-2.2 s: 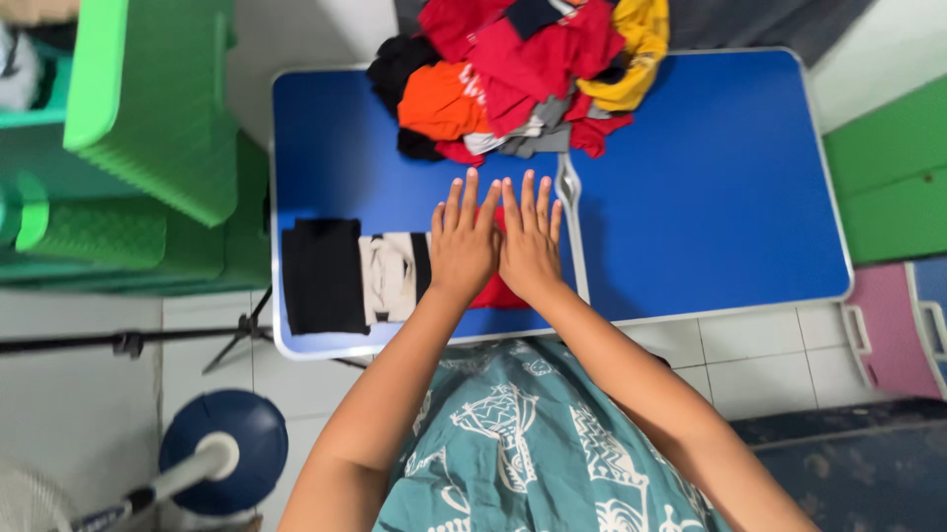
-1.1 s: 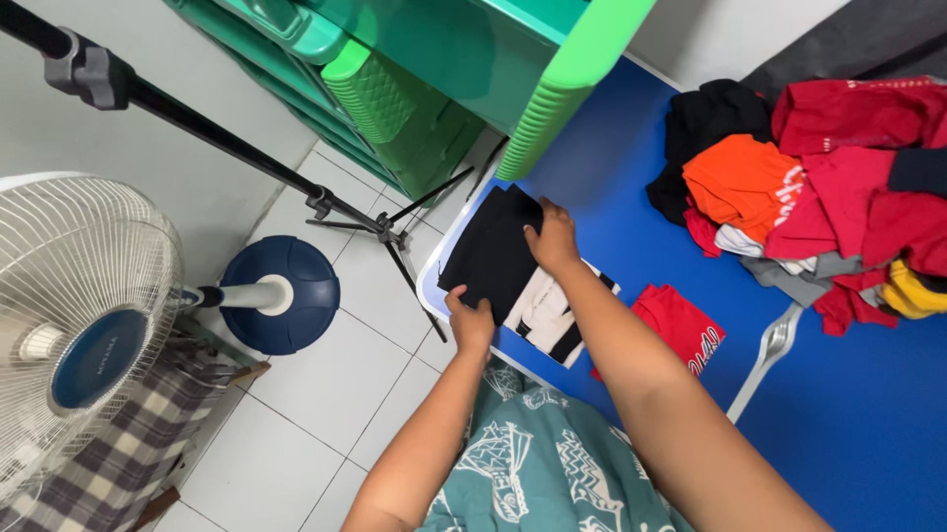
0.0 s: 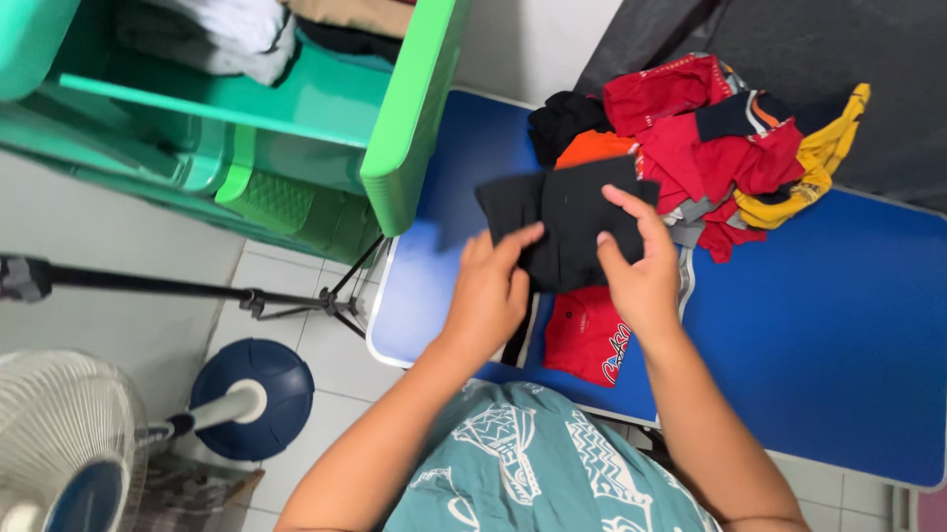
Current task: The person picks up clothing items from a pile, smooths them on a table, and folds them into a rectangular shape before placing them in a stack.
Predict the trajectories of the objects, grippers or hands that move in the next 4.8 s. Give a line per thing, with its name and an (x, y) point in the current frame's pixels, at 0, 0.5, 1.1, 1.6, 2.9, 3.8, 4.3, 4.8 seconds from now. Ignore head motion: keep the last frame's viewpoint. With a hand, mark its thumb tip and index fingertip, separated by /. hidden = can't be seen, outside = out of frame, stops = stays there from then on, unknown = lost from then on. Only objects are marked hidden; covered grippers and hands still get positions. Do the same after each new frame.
folded black garment: (570, 222) outside outside outside outside outside outside hidden
left hand: (513, 272)/(537, 230) outside outside outside unknown
right hand: (599, 236)/(610, 189) outside outside outside outside outside (583, 290)/(589, 228) (570, 370)/(577, 332)

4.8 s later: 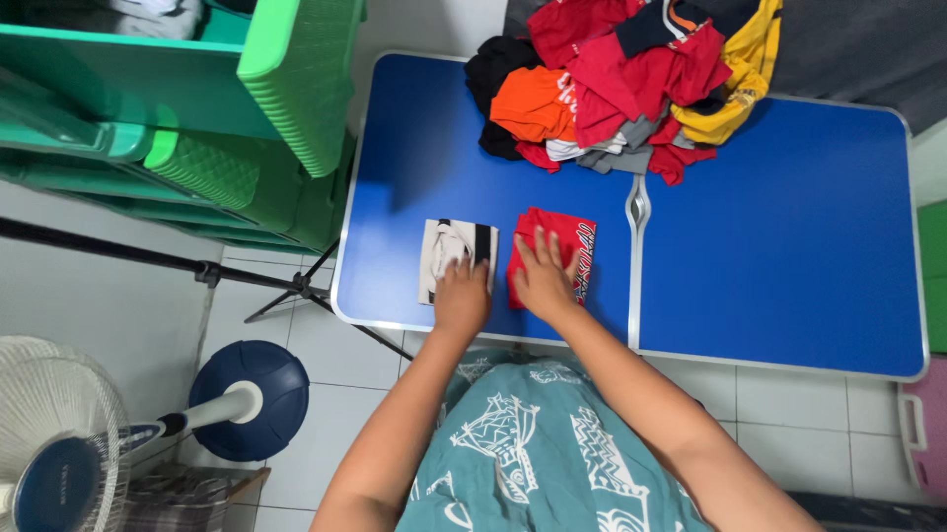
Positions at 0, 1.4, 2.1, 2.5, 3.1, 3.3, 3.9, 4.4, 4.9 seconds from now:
folded cream shirt with black stripe: (457, 257) (457, 257) (457, 257) (467, 280) (473, 303) (478, 311) (547, 240) (573, 242) (549, 250)
folded red shirt with lettering: (556, 254) (556, 254) (556, 254) (556, 254) (556, 254) (556, 254) (556, 254) (556, 254) (540, 294)
left hand: (483, 282)/(482, 259) (459, 291)/(449, 271) (467, 274)/(446, 262) (484, 307)/(471, 302) (493, 326)/(484, 330) (492, 339)/(476, 325) (558, 280)/(540, 260) (572, 280)/(562, 265) (579, 281)/(572, 258)
right hand: (518, 274)/(520, 236) (502, 268)/(517, 238) (492, 266)/(507, 236) (522, 269)/(526, 259) (495, 272)/(484, 249) (494, 287)/(491, 266) (566, 206)/(562, 191) (592, 214)/(588, 191) (571, 227)/(566, 207)

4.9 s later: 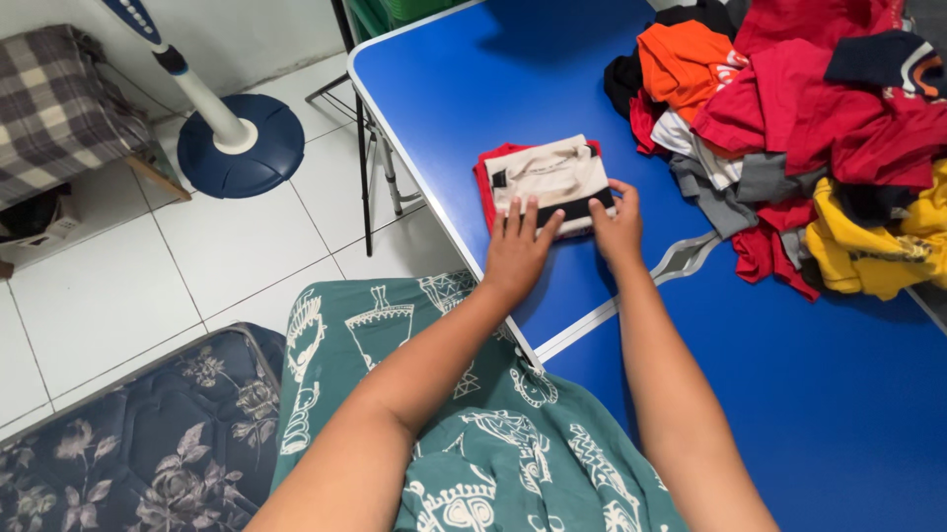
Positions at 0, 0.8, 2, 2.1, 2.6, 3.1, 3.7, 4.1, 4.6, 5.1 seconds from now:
folded cream shirt with black stripe: (549, 185) (448, 86) (446, 53) stops
folded red shirt with lettering: (490, 174) (398, 97) (394, 70) stops
yellow T-shirt: (876, 248) (876, 248) (876, 248) (876, 248) (876, 248) (876, 248) (876, 248) outside (862, 238) (686, 262)
left hand: (543, 240)/(559, 209) (455, 142)/(463, 106) (501, 153)/(494, 112) (519, 169)/(513, 130) (528, 179)/(526, 152) (537, 186)/(530, 157) (649, 229)/(664, 194) (664, 241)/(672, 216) (661, 231)/(670, 182) (553, 185)/(551, 161)
right hand: (593, 201)/(609, 182) (528, 173)/(539, 142) (534, 174)/(544, 144) (533, 175)/(544, 144) (537, 175)/(546, 149) (535, 200)/(560, 166) (812, 230)/(900, 208) (855, 242)/(870, 233) (781, 181)/(778, 182) (575, 228)/(611, 172)

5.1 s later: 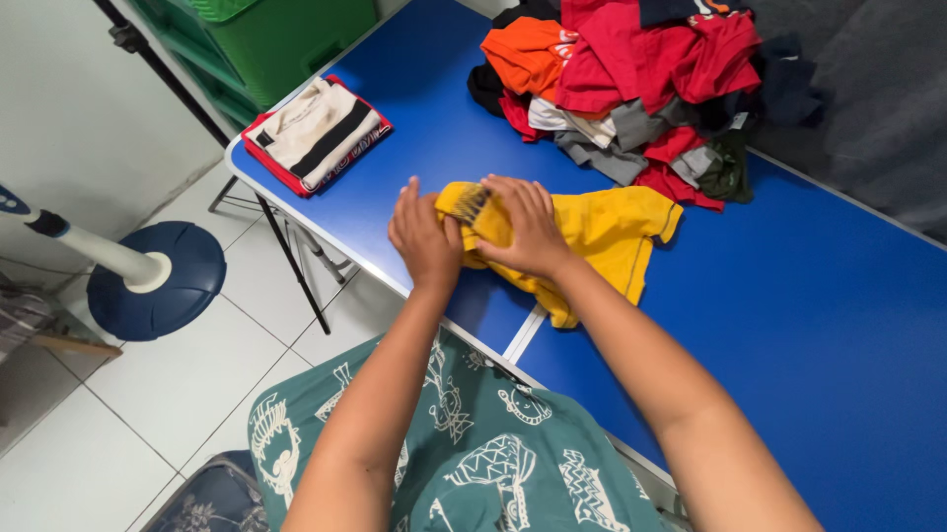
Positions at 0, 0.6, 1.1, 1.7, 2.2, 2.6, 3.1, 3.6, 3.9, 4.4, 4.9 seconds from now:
yellow T-shirt: (577, 239) (555, 251) stops
left hand: (448, 214)/(436, 194) (472, 249)/(473, 227) (466, 246)/(467, 234) (464, 249)/(469, 242) (469, 241)/(464, 227) (472, 244)/(470, 230) (474, 252)/(476, 241) (476, 254)/(475, 252) (478, 258)/(480, 251) (472, 245)/(473, 240) (463, 248)/(467, 240)
right hand: (480, 245)/(488, 184) (483, 256)/(489, 217) (481, 253)/(484, 230) (491, 248)/(493, 231) (491, 244)/(494, 227) (494, 244)/(495, 226) (489, 245)/(488, 229) (488, 246)/(487, 234) (492, 246)/(487, 233) (496, 249)/(501, 219) (502, 246)/(502, 218)

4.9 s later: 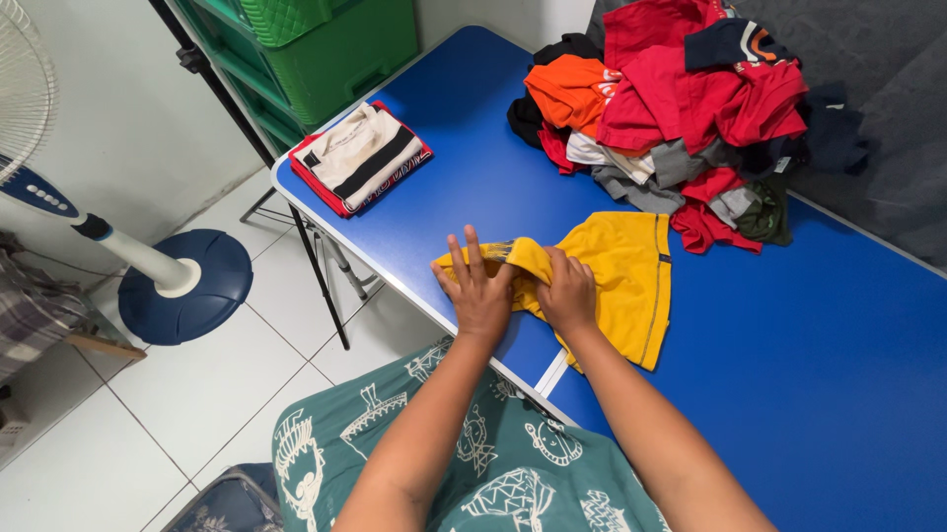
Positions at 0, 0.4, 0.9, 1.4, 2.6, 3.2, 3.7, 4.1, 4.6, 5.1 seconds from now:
yellow T-shirt: (604, 281) (602, 281) (603, 282) (560, 303) (550, 266) (559, 263) (578, 208) (573, 225) (572, 225) (560, 223)
left hand: (504, 276)/(509, 269) (495, 274)/(496, 246) (498, 273)/(495, 245) (492, 274)/(491, 245) (485, 267)/(478, 252) (456, 203)/(465, 198) (500, 111)/(487, 50) (486, 222)/(484, 193) (482, 245)/(471, 239) (438, 213)/(428, 205)
right hand: (544, 277)/(545, 249) (555, 272)/(556, 251) (551, 274)/(556, 256) (570, 294)/(568, 278) (601, 273)/(609, 246) (664, 227)/(665, 217) (718, 160)/(735, 144) (620, 262)/(627, 237) (592, 279)/(603, 249) (564, 281)/(566, 263)

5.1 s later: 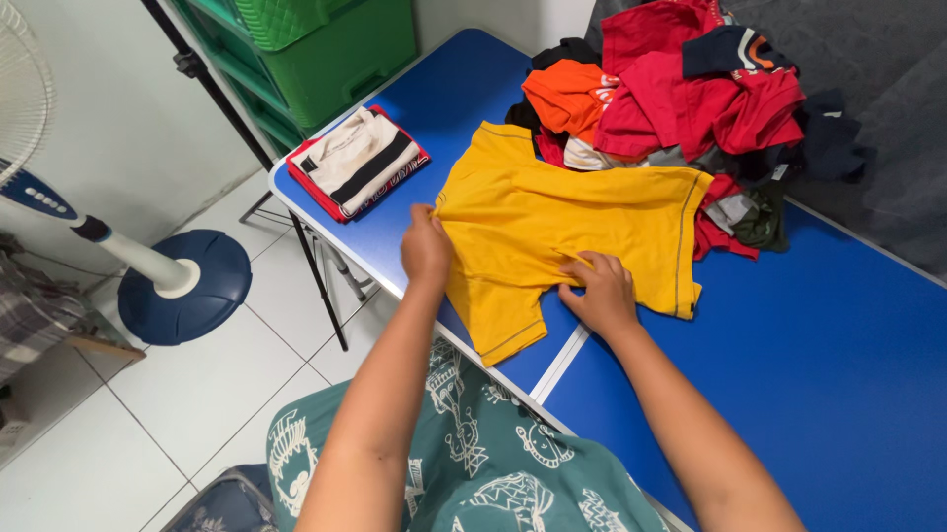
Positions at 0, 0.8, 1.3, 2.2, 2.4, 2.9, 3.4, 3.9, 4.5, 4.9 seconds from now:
yellow T-shirt: (559, 229) (568, 231) (563, 230) (562, 243) (562, 249) (558, 278) (559, 273) (558, 271) (565, 269) (568, 272)
left hand: (436, 218)/(427, 210) (489, 288)/(485, 279) (481, 272)/(473, 266) (462, 287)/(460, 287) (460, 298)/(457, 293) (440, 312)/(428, 317) (438, 232)/(425, 253) (437, 260)/(424, 278) (452, 248)/(441, 255) (449, 254)/(430, 267)
right hand: (563, 287)/(565, 270) (562, 299)/(574, 279) (603, 290)/(597, 269) (662, 317)/(640, 302) (667, 332)/(651, 324) (678, 360)/(673, 351) (686, 295)/(677, 294) (684, 297)/(674, 300) (689, 295)/(688, 298) (693, 300)/(700, 311)

